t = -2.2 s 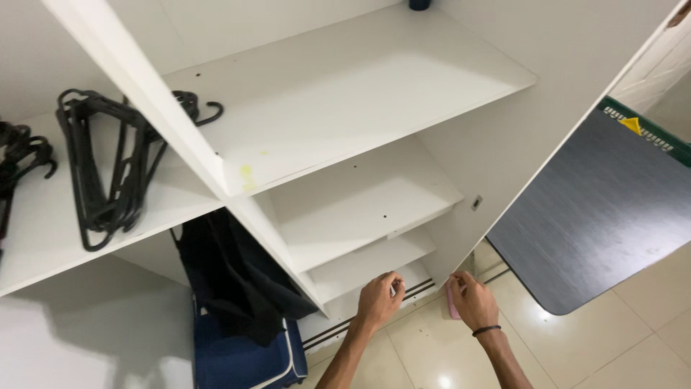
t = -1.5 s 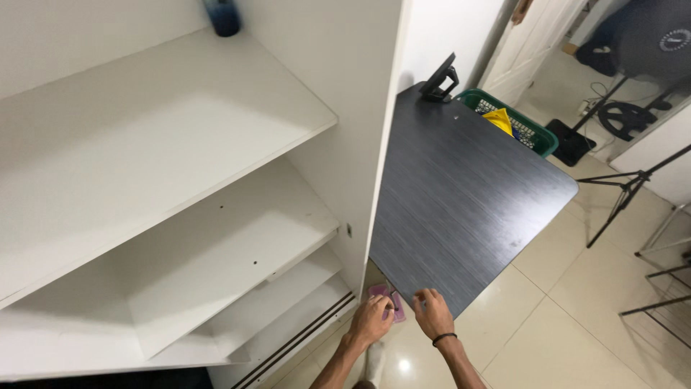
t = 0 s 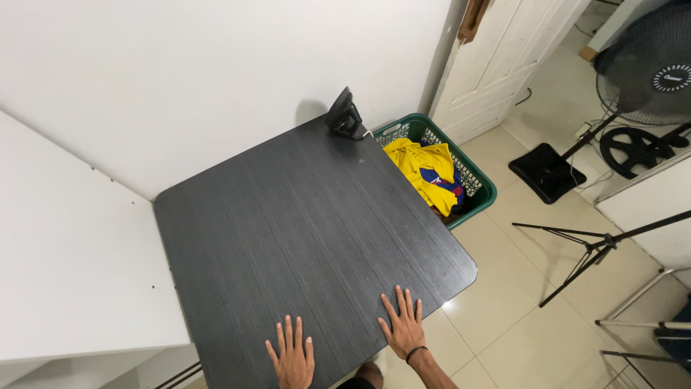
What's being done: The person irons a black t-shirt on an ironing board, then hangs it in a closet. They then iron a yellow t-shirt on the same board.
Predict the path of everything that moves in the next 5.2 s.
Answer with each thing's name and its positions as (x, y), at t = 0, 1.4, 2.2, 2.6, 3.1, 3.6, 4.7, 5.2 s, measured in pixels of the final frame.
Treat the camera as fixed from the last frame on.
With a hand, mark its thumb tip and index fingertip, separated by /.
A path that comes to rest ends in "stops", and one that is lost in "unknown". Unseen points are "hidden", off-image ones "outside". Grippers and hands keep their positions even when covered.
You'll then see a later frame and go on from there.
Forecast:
yellow t-shirt with green trim: (421, 171) (421, 171) (415, 158) (416, 151) (430, 120) (408, 175) (361, 228) (335, 246)
left hand: (310, 336)/(297, 314) (384, 207)/(368, 195) (386, 212)/(371, 198) (387, 213)/(372, 200) (420, 183)/(398, 176) (370, 195)/(366, 192) (250, 301)/(253, 300) (235, 347)/(228, 358)
right hand: (380, 320)/(385, 296) (419, 194)/(418, 185) (401, 172)/(404, 168) (404, 162)/(404, 165) (414, 167)/(414, 175) (414, 197)/(418, 186) (301, 230)/(298, 225) (288, 264)/(271, 250)

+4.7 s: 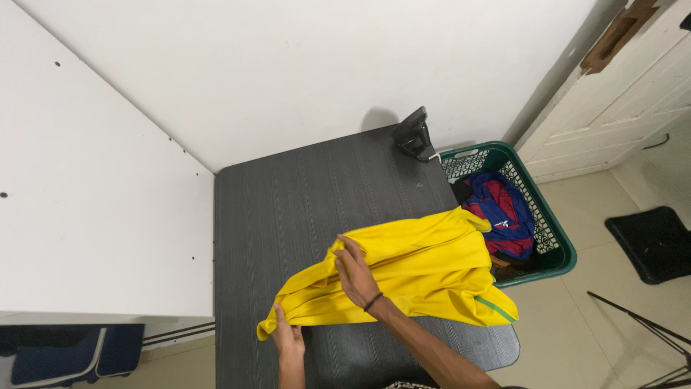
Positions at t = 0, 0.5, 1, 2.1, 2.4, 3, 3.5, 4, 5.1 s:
yellow t-shirt with green trim: (402, 270) (369, 281) (365, 282) (359, 300) (359, 295) (340, 254) (324, 233) (317, 226) (329, 257)
left hand: (275, 306)/(279, 303) (251, 346)/(244, 352) (337, 310)/(334, 293) (313, 309)/(297, 294) (339, 304)/(329, 289) (308, 254)/(295, 240) (277, 227)/(268, 218) (261, 231)/(248, 218) (339, 348)/(315, 314)
right hand: (337, 261)/(335, 254) (315, 291)/(303, 272) (430, 286)/(449, 264) (433, 257)/(442, 244) (408, 250)/(417, 231) (377, 211)/(381, 196) (356, 195)/(349, 176) (368, 182)/(372, 165) (432, 257)/(438, 250)

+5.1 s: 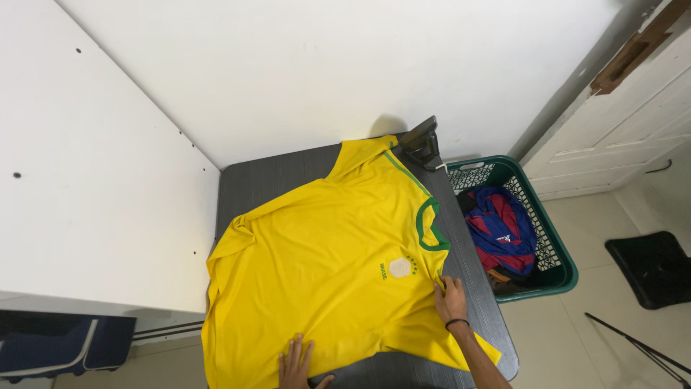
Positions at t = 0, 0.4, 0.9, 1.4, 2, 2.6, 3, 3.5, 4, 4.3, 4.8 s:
yellow t-shirt with green trim: (329, 276) (337, 288) (343, 298) (372, 341) (348, 314) (336, 268) (337, 277) (332, 282) (328, 263) (329, 267) (335, 270)
left hand: (334, 371)/(311, 333) (302, 378)/(286, 358) (296, 388)/(291, 376) outside (244, 290)/(239, 288) (293, 250)/(291, 245) (330, 293)/(326, 276) (268, 260)/(263, 257) (261, 255)/(252, 241) (276, 291)/(267, 278) (362, 326)/(361, 324)
right hand: (434, 281)/(440, 275) (443, 292)/(451, 285) (453, 322)/(455, 320) (506, 334)/(499, 329) (435, 225)/(443, 230) (393, 235)/(407, 216) (401, 266)/(410, 252) (383, 211)/(393, 209) (373, 179)/(376, 173) (420, 244)/(424, 234) (443, 283)/(454, 267)

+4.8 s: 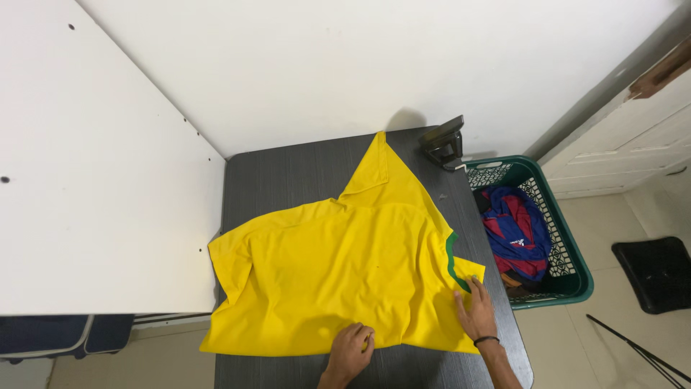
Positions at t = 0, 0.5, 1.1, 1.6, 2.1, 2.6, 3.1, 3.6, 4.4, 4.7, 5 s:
yellow t-shirt with green trim: (345, 272) (353, 269) (362, 279) (362, 284) (375, 295) (365, 296) (361, 289) (348, 286) (345, 291) (341, 309) (344, 316)
left hand: (372, 333)/(370, 332) (388, 354)/(386, 341) (402, 337)/(358, 337) (426, 355)/(421, 344) outside/(405, 384) (308, 363)/(309, 352) (253, 346)/(257, 337) (247, 323)/(231, 304) (228, 343)/(225, 328) (196, 347)/(197, 337) (200, 349)/(192, 338)
right hand: (457, 293)/(469, 277) (456, 319)/(465, 323) (459, 283)/(441, 282) (478, 297)/(466, 295) (491, 314)/(506, 299) outside/(405, 373) (382, 378)/(382, 365) (375, 379)/(378, 372) (380, 382)/(379, 372) outside outside

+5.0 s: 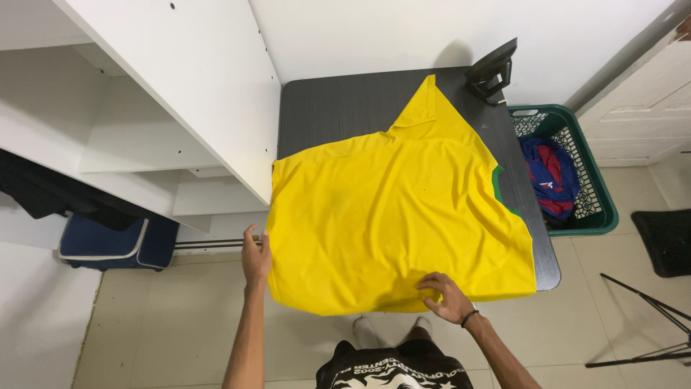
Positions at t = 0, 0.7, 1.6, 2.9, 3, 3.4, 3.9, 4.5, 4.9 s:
yellow t-shirt with green trim: (394, 216) (397, 226) (394, 204) (400, 162) (402, 163) (401, 168) (406, 163) (403, 176) (400, 184)
left hand: (264, 236)/(255, 229) (316, 266)/(305, 249) (319, 180)/(307, 166) (328, 143)/(317, 130) (328, 144)/(317, 131) (323, 148)/(312, 133) (318, 179)/(306, 164) (314, 229)/(301, 214) (293, 258)/(278, 257)
right hand: (427, 300)/(423, 290) (468, 280)/(482, 264) (438, 160)/(447, 143) (418, 60)/(418, 59) (419, 63)/(418, 61) (462, 121)/(472, 108) (465, 147)/(475, 133) (460, 165)/(470, 148) (419, 229)/(425, 210)

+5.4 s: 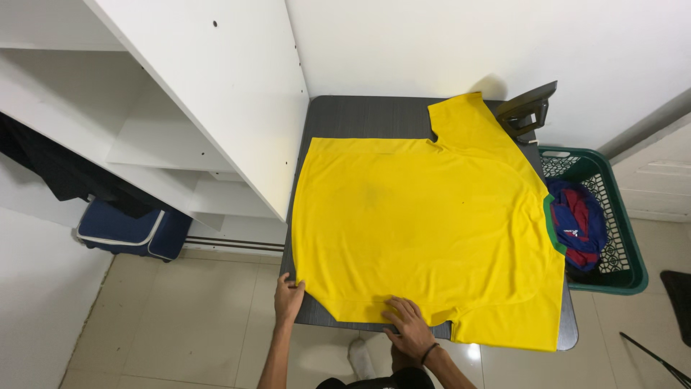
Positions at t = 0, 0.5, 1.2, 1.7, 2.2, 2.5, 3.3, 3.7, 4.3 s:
yellow t-shirt with green trim: (426, 227) (428, 225) (426, 235) (427, 235) (421, 241) (423, 241) (432, 231) (428, 228) (437, 218)
left hand: (303, 283)/(289, 276) (307, 278)/(294, 266) (291, 291)/(283, 283) (343, 304)/(338, 282) (339, 308)/(330, 284) (337, 309)/(325, 284) (378, 233)/(369, 214) (381, 224)/(373, 207) (439, 193)/(436, 175)
right hand: (385, 331)/(385, 314) (395, 304)/(396, 300) (396, 327)/(397, 317) (449, 328)/(455, 304) (472, 320)/(486, 303) (500, 307)/(516, 294) (518, 235)/(538, 225) (517, 217)/(533, 203) (510, 201)/(524, 186)

